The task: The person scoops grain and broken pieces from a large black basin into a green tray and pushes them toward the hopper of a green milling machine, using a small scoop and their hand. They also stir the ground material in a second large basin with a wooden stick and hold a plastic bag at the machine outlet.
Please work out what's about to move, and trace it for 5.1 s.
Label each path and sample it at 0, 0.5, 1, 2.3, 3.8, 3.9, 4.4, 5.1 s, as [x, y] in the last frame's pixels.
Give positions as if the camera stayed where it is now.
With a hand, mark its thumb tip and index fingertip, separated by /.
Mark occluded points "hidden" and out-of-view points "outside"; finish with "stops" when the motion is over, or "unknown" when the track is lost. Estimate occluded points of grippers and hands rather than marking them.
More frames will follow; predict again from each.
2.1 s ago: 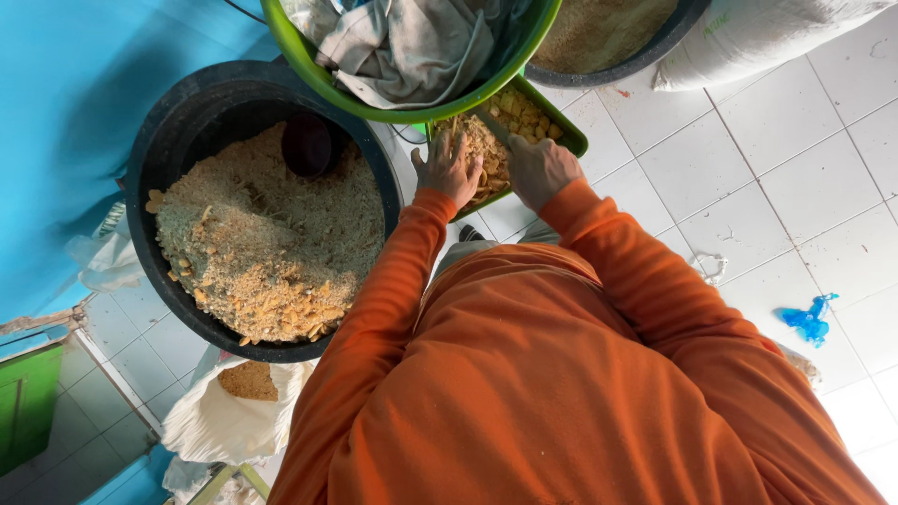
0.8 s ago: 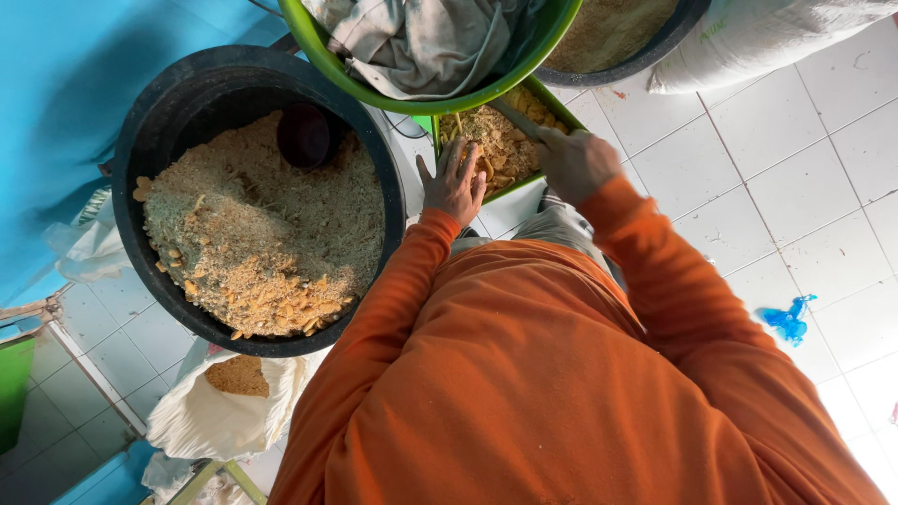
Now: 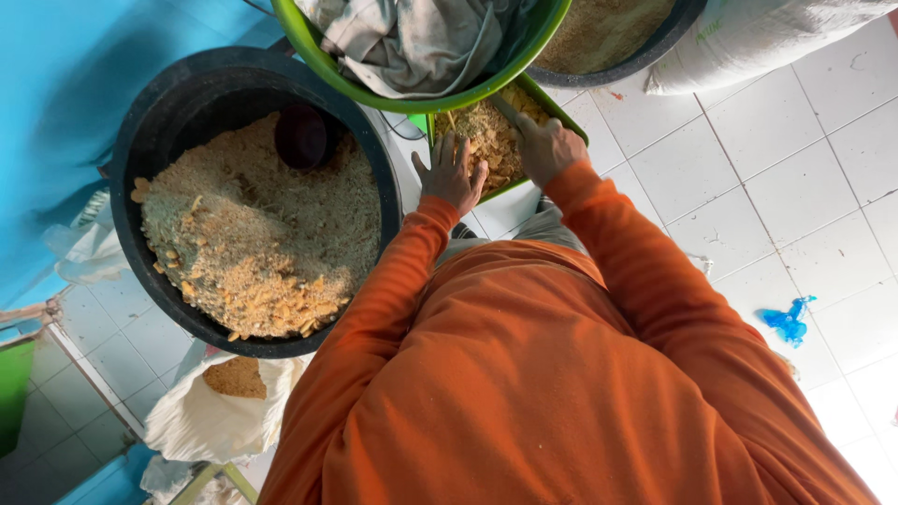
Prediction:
wooden spatula: [508, 112] [525, 122] [525, 125] [523, 124] [666, 109] [673, 81] outside [577, 19]
clear plastic outlet bag: hidden hidden hidden hidden outside outside outside [541, 13]
left hand: [485, 164]/[466, 136] [486, 146]/[464, 120] [479, 156]/[461, 130] [480, 175]/[470, 140] [559, 107]/[567, 89] [564, 98]/[568, 81] [553, 26]/[551, 11] [533, 30]/[536, 26]
right hand: [522, 137]/[523, 124] [544, 147]/[545, 135] [540, 152]/[540, 141] [534, 148]/[537, 137] [662, 189]/[685, 167] [677, 150]/[697, 129] outside outside/[610, 2]

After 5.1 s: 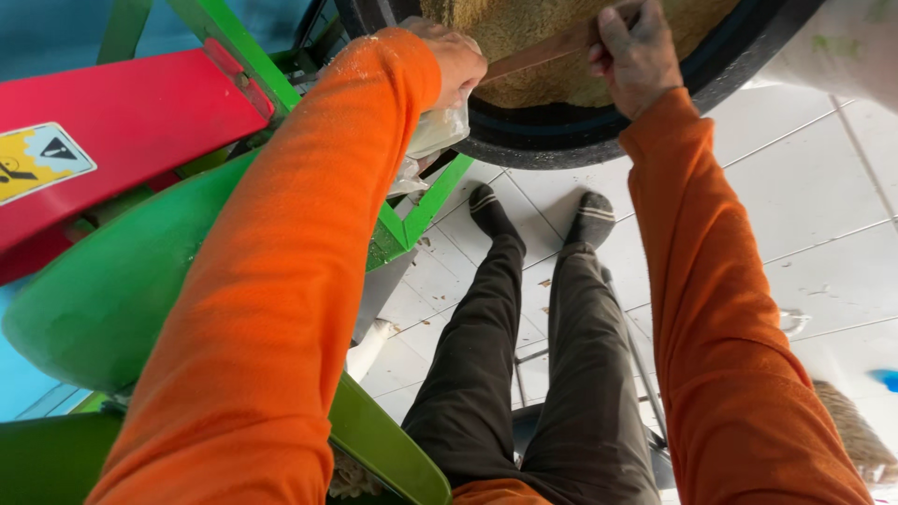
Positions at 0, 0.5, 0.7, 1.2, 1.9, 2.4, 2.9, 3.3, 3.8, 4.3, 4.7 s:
wooden spatula: [540, 53] [548, 56] [499, 90] [497, 87] [470, 78] [529, 66] [590, 54] [555, 89] [542, 90] [529, 91] [525, 78]
clear plastic outlet bag: [438, 129] [446, 125] [449, 123] [440, 128] [432, 129] [433, 128] [446, 111] [448, 126] [412, 136] [446, 121] [455, 116]
left hand: [459, 99]/[465, 87] [462, 94]/[473, 91] [454, 86]/[467, 85] [459, 68]/[479, 52] [452, 68]/[472, 59] [462, 67]/[475, 60] [454, 72]/[460, 57] [475, 87]/[485, 76] [447, 76]/[466, 84] [480, 46]/[481, 50] [468, 63]/[467, 52]
right hand: outside/[606, 1] outside/[593, 3] [487, 39]/[492, 37] [514, 55]/[527, 50] [446, 75]/[449, 68] [420, 79]/[427, 79] [688, 27]/[689, 26] [611, 53]/[613, 55] [396, 111]/[394, 103] [571, 53]/[574, 54] [565, 45]/[568, 46]

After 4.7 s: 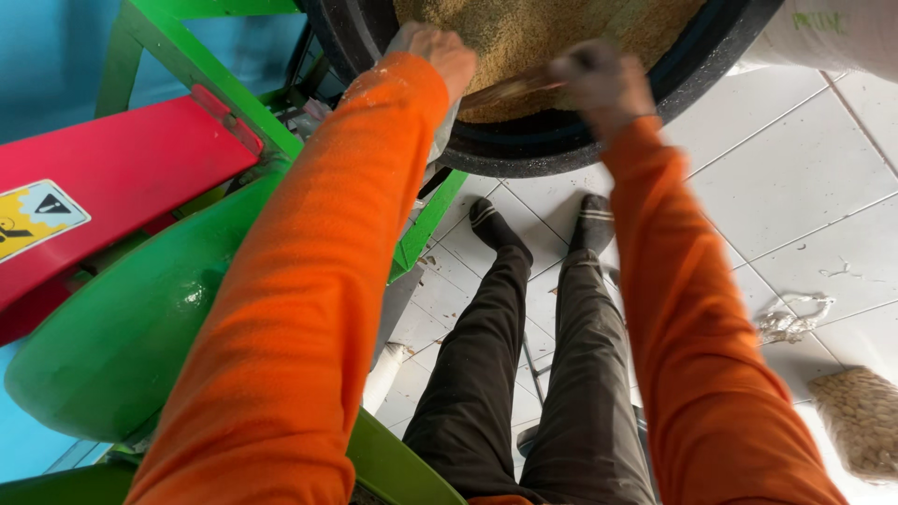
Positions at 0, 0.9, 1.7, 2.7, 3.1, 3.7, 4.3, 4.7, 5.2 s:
wooden spatula: [508, 88] [496, 135] [516, 146] [524, 113] [577, 51] [556, 90] [640, 192] [689, 421] outside
clear plastic outlet bag: [442, 133] [412, 133] [407, 127] [382, 103] [372, 103] [399, 66] [416, 119] [416, 119] hidden
left hand: [451, 80]/[449, 70] [399, 60]/[383, 72] [399, 69]/[382, 86] [527, 9]/outside [458, 80]/[460, 84] [435, 74]/[444, 77] [624, 214]/[592, 154] [496, 486]/[474, 475] [382, 390]/[366, 357]
right hand: [543, 53]/[547, 54] [527, 156]/[537, 141] [568, 187]/[563, 164] [545, 107]/[547, 94] [611, 119]/[623, 86] [588, 156]/[597, 112] [656, 205]/[646, 174] outside outside

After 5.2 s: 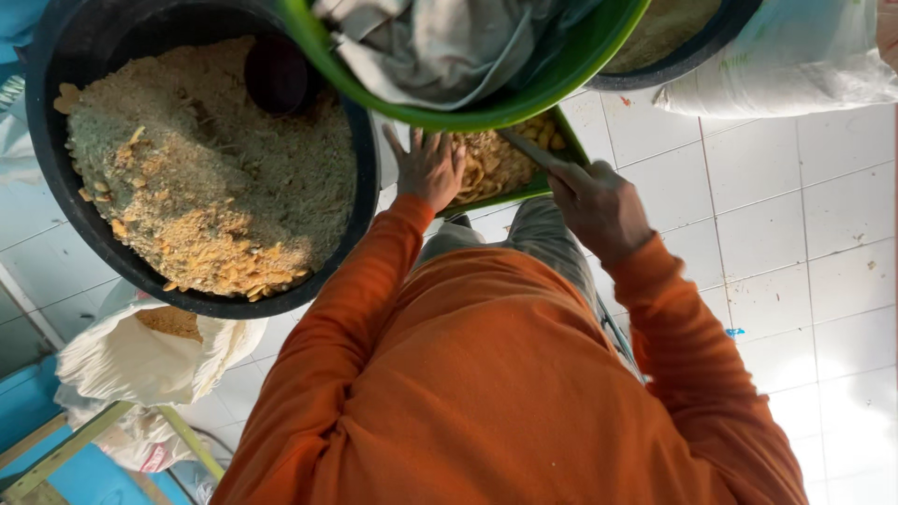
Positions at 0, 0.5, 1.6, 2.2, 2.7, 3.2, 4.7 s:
wooden spatula: [530, 149] [505, 134] [526, 124] [529, 110] [519, 120] [541, 124] [562, 158]
left hand: [461, 148]/[449, 126] [484, 141]/[470, 108] [489, 136]/[474, 103] [488, 137]/[475, 105] [485, 137]/[472, 105] [486, 120]/[470, 96] [481, 93]/[491, 70]
right hand: [552, 183]/[553, 166] [517, 171]/[524, 161] [537, 171]/[542, 156] [550, 159]/[555, 145] [534, 162]/[535, 144] [558, 169]/[564, 157] [588, 216]/[591, 195]

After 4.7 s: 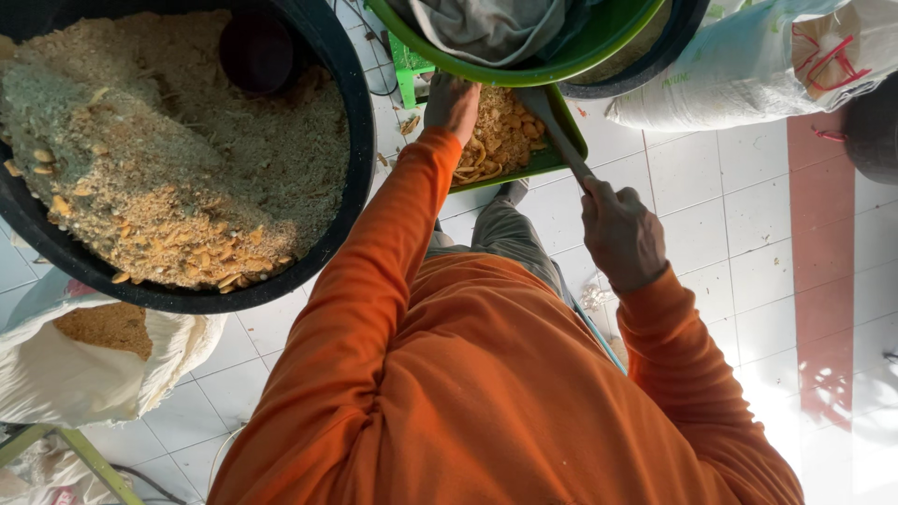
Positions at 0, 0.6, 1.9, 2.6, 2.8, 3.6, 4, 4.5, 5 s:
wooden spatula: [561, 140] [538, 124] [549, 142] [504, 135] [505, 121] [497, 111] [501, 106] [524, 107] [495, 134]
left hand: [471, 85]/[481, 63] [466, 105]/[476, 92] [465, 86]/[462, 73] [461, 129]/[457, 104] [463, 127]/[456, 106] [462, 135]/[455, 115] [462, 138]/[458, 122] [465, 139]/[462, 121] [464, 146]/[462, 127]
right hand: [584, 194]/[587, 175] [547, 165]/[551, 148] [565, 198]/[570, 177] [516, 170]/[517, 154] [515, 166]/[519, 151] [509, 158]/[512, 140] [509, 147]/[511, 126] [528, 141]/[531, 120] [530, 177]/[529, 166]

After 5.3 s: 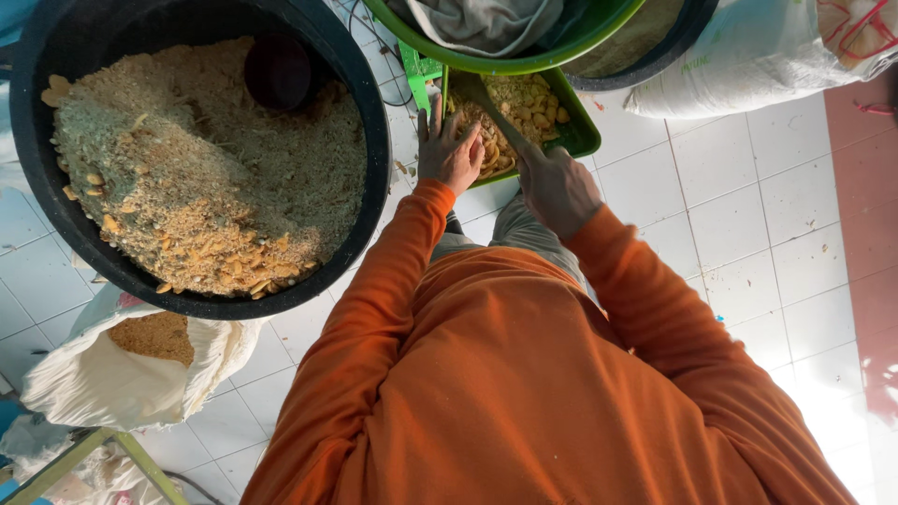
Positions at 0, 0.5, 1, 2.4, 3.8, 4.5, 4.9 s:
wooden spatula: [504, 123] [507, 105] [551, 117] [532, 111] [514, 100] [557, 112] [543, 105]
left hand: [479, 143]/[478, 124] [479, 145]/[477, 127] [488, 129]/[484, 107] [477, 143]/[484, 129] stops
right hand: [517, 158]/[518, 144] [518, 146]/[521, 129] [573, 160]/[571, 141] [547, 151]/[548, 133] [522, 129]/[525, 114] [569, 146]/[576, 131] [550, 140]/[558, 125]

